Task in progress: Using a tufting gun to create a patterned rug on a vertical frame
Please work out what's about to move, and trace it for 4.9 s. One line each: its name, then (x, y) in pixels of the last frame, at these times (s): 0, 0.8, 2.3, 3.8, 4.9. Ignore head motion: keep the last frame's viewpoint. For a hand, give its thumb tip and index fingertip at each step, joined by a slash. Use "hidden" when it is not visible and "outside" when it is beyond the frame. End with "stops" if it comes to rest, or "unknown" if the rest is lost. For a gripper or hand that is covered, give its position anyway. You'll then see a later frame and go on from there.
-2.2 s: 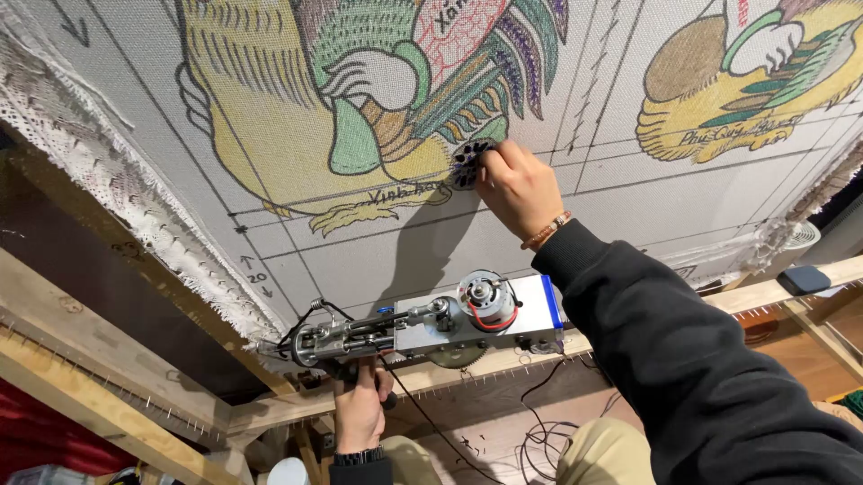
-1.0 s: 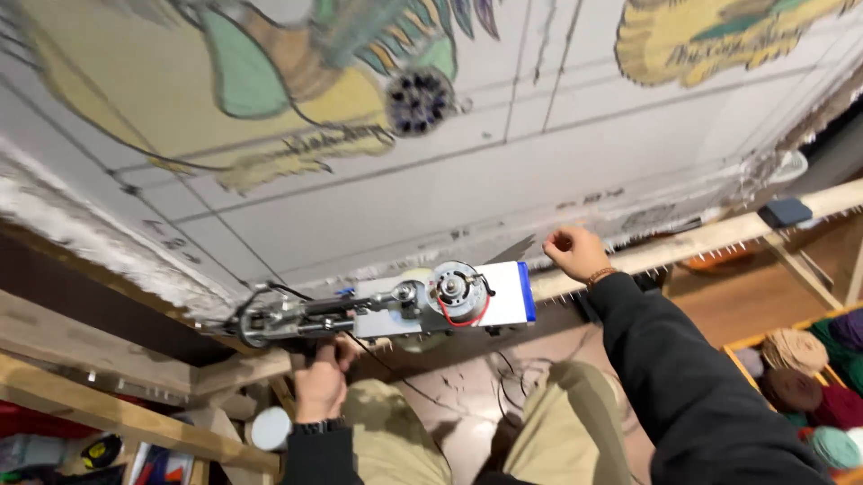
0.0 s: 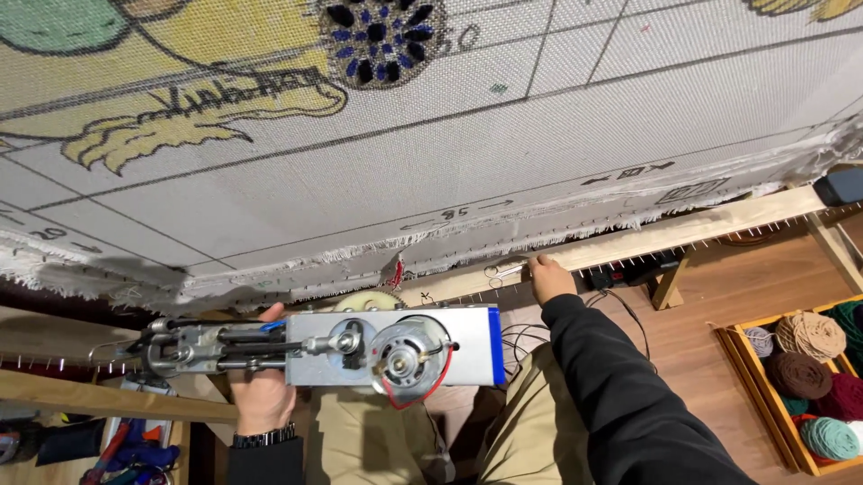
tufting gun: (330, 349) (388, 277) (407, 275) (405, 285) (398, 292)
thin pick tool: (535, 259) (545, 231) (510, 78) (502, 81) (500, 73)
left hand: (288, 339)/(279, 309) (310, 318)/(296, 303) (333, 323)/(330, 332) (331, 327)/(330, 335) (329, 339)/(329, 365)
right hand: (542, 279)/(532, 269) (540, 253)/(536, 241) (480, 68)/(471, 62) (473, 83)/(462, 62) (467, 77)/(460, 56)

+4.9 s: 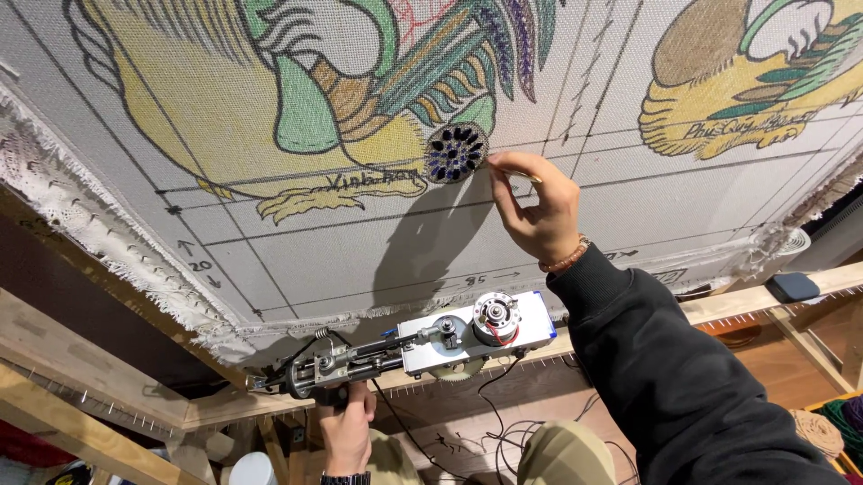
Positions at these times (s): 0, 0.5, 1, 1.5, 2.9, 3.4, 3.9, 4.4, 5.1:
tufting gun: (425, 344) (424, 344) (418, 346) (422, 341) (548, 336) (618, 344) (680, 325) (655, 276) (642, 269)
thin pick tool: (516, 171) (519, 166) (551, 222) (551, 336) hidden hidden hidden hidden hidden
left hand: (364, 383)/(363, 406) (363, 381)/(359, 398) (356, 379)/(359, 410) (364, 382)/(364, 393) (444, 359)/(449, 349) (500, 357)/(510, 349) (569, 306)/(569, 303) (552, 242)/(552, 224) (562, 245)/(558, 233)
right hand: (498, 173)/(496, 162) (498, 173)/(496, 161) (540, 223)/(538, 219) (545, 348)/(546, 346) (603, 399)/(594, 370) (661, 428)/(668, 436) (729, 436)/(742, 387) (749, 391)/(784, 398) (711, 365)/(727, 339)

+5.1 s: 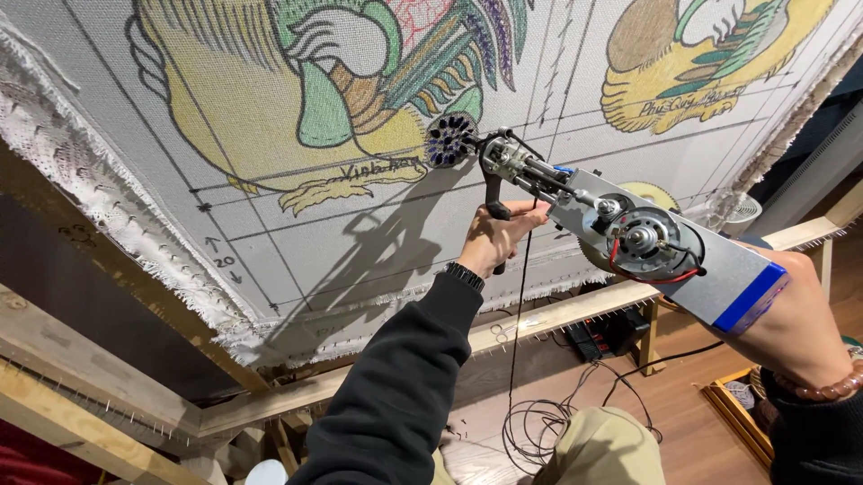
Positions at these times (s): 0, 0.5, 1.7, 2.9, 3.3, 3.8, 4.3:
tufting gun: (614, 224) (599, 214) (574, 190) (574, 205) (644, 226) (641, 249) (474, 284)
left hand: (546, 213)/(541, 205) (538, 204)/(532, 198) (512, 183)/(513, 185) (492, 196)/(500, 182) (556, 222)/(558, 214) (554, 251)/(551, 245) (398, 330)/(399, 312)
right hand: (674, 291)/(684, 268) (680, 276)/(701, 279) (620, 263)/(629, 245) (658, 264)/(631, 229) (740, 220)/(715, 213) (725, 282)/(687, 268) (654, 237)/(551, 223)

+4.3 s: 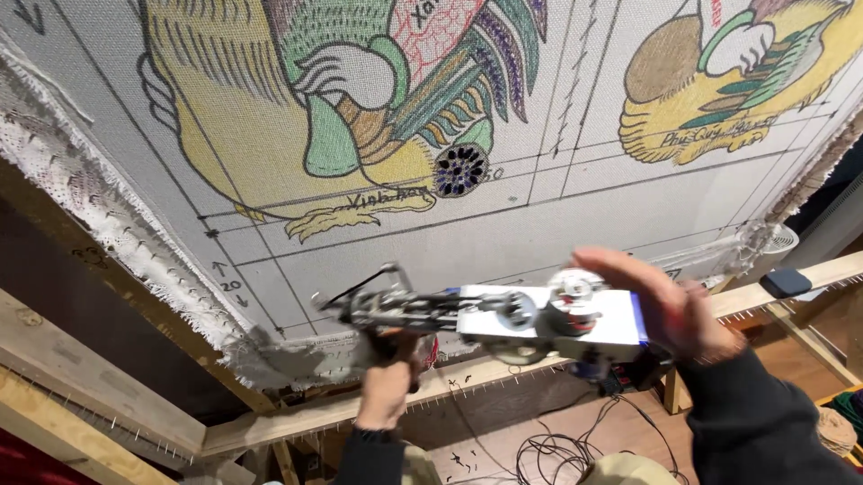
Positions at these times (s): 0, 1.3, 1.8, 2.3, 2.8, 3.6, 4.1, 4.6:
tufting gun: (492, 317) (431, 367) (425, 371) (425, 372) (430, 378) (427, 381) (426, 383) (455, 343)
left hand: (411, 362)/(413, 343) (372, 369)/(374, 351) (371, 371)/(373, 351) (370, 373)/(370, 354) (370, 380)/(373, 360) (368, 386)/(368, 364) (369, 386)/(370, 365) (388, 366)/(390, 382)
right hand: (697, 287)/(577, 260) (463, 208)/(473, 162) (478, 209)/(485, 168) (474, 204)/(491, 165) (489, 168)/(491, 162) (505, 177)/(505, 176) (506, 190)/(503, 181) (564, 412)/(546, 353)

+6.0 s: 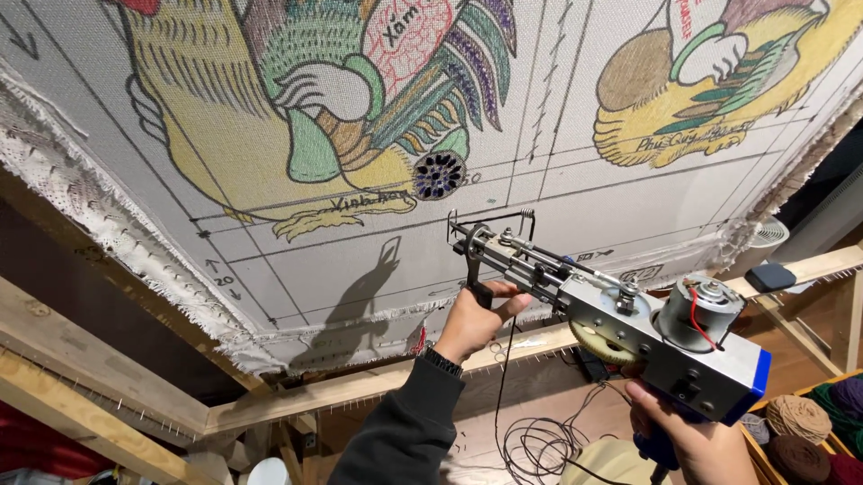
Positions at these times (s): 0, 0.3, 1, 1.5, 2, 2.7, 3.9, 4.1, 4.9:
tufting gun: (607, 313) (595, 305) (576, 285) (565, 278) (536, 265) (533, 257) (565, 267) (595, 292) (594, 287)
left hand: (529, 297)/(520, 294) (522, 279)/(516, 274) (514, 263)/(490, 279) (508, 258)/(482, 271) (483, 254)/(490, 241) (482, 242)/(471, 242) (506, 248)/(503, 249) (523, 263)/(526, 271) (530, 273)/(534, 274)
right hand: (632, 395)/(646, 390) (614, 378)/(636, 376) (594, 366)/(630, 332) (582, 358)/(622, 306) (556, 344)/(579, 293) (541, 351)/(557, 303) (582, 362)/(602, 311) (613, 373)/(631, 367) (618, 368)/(635, 358)

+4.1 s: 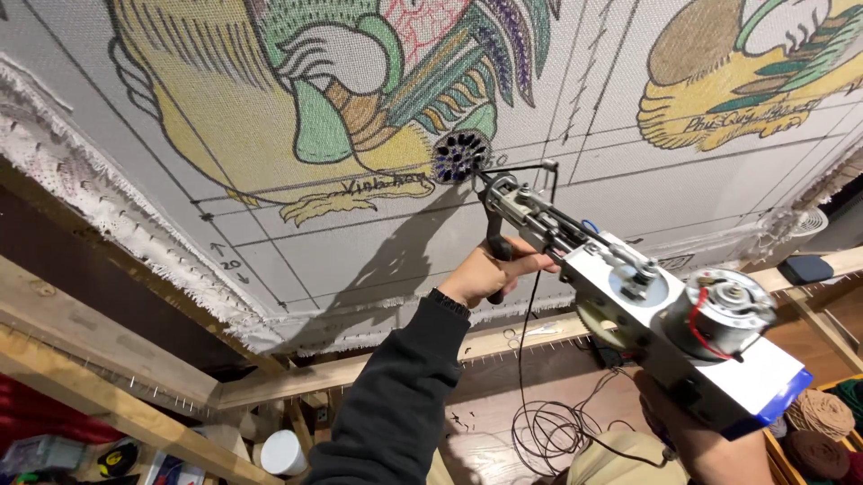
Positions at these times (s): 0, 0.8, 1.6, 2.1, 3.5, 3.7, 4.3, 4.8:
tufting gun: (623, 292) (624, 288) (596, 262) (566, 245) (577, 242) (566, 234) (657, 292) (675, 305)
left hand: (544, 258)/(546, 266) (551, 269)/(555, 270) (538, 248)/(539, 251) (526, 221)/(510, 238) (524, 221)/(524, 221) (525, 213)/(520, 222) (559, 255)/(566, 270) (582, 285)/(575, 277)
right hand: (638, 381)/(658, 375) (645, 378)/(665, 368) (615, 356)/(643, 320) (582, 335)/(610, 282) (590, 333)/(612, 283) (586, 333)/(602, 289) (679, 381)/(693, 365) (689, 398)/(694, 396)

